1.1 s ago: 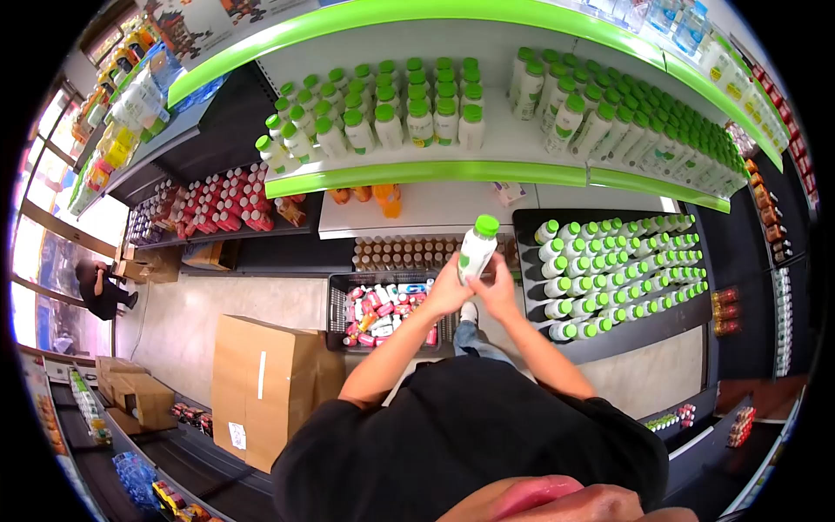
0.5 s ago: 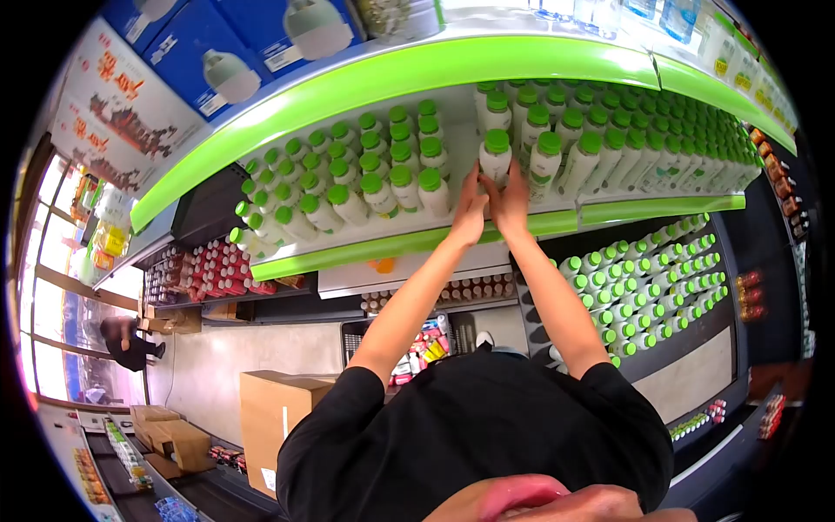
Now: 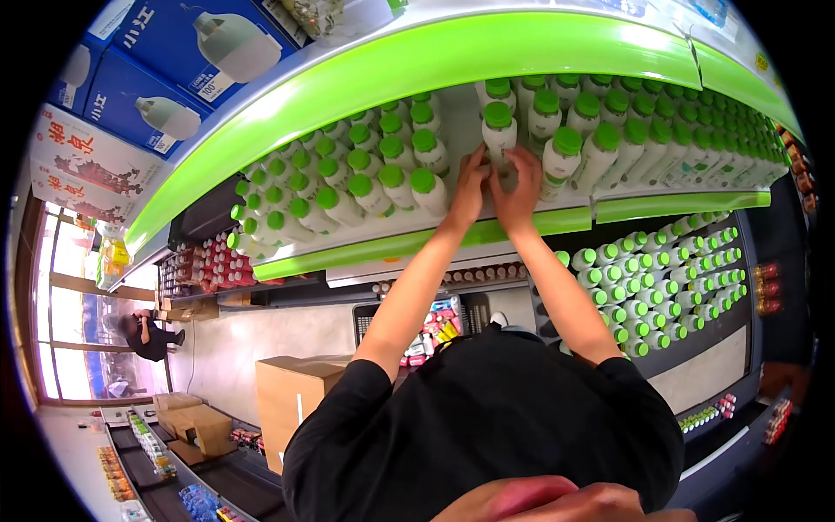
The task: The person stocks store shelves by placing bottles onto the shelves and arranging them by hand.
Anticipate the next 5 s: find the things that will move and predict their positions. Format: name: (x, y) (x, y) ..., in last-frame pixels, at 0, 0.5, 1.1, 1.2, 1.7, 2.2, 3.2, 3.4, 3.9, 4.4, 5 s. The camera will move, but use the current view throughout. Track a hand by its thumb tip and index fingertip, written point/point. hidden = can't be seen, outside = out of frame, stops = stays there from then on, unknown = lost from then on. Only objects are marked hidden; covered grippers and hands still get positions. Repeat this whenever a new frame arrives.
left hand: (482, 168)/(485, 146) (481, 165)/(487, 147) (481, 163)/(490, 152) (482, 165)/(488, 154) (459, 311)/(460, 298) (384, 410)/(385, 407) (465, 434)/(458, 431) (516, 432)/(511, 432) (581, 440)/(580, 434) (637, 411)/(632, 408) (640, 421)/(637, 418)
right hand: (497, 170)/(508, 153) (492, 171)/(495, 165) (491, 170)/(494, 167) (491, 173)/(493, 169) (487, 230)/(488, 231) (509, 403)/(510, 401) (557, 487)/(556, 485) (559, 499)/(557, 498) (574, 496)/(571, 494) (603, 502)/(600, 500) (650, 513)/(652, 514)

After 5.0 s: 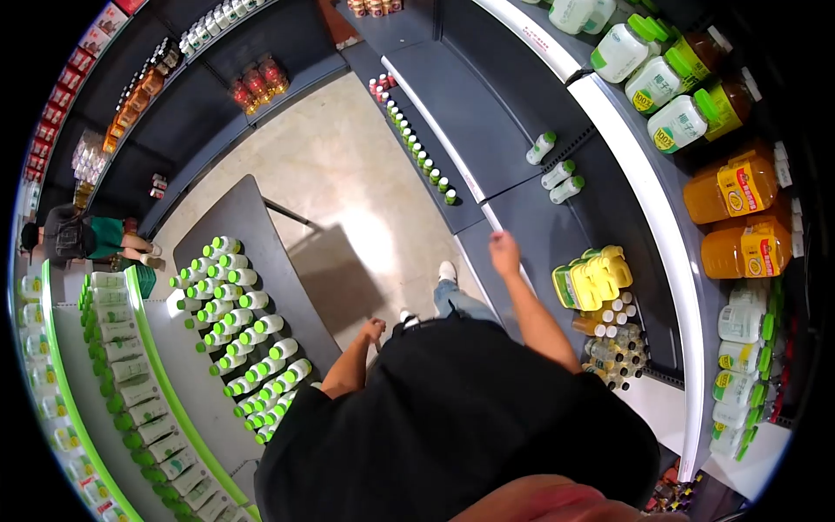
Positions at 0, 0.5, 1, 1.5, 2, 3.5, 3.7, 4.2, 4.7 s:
white bottle with green cap: (566, 191) (563, 190) (565, 197) (512, 209) (511, 222) (473, 407) (466, 401) (394, 477) outside
left hand: (385, 320)/(385, 321) (382, 272)/(384, 272) (381, 249)/(380, 250) (432, 194)/(436, 190) (507, 214)/(528, 198) (500, 415)/(489, 421) (487, 414)/(476, 420) (411, 492)/(399, 497) outside
right hand: (494, 242)/(495, 235) (561, 172)/(577, 167) (565, 182)/(578, 180) (512, 184)/(525, 187) (518, 201)/(530, 206) (483, 440)/(474, 434) (471, 436)/(460, 431) (393, 511)/(382, 507) outside

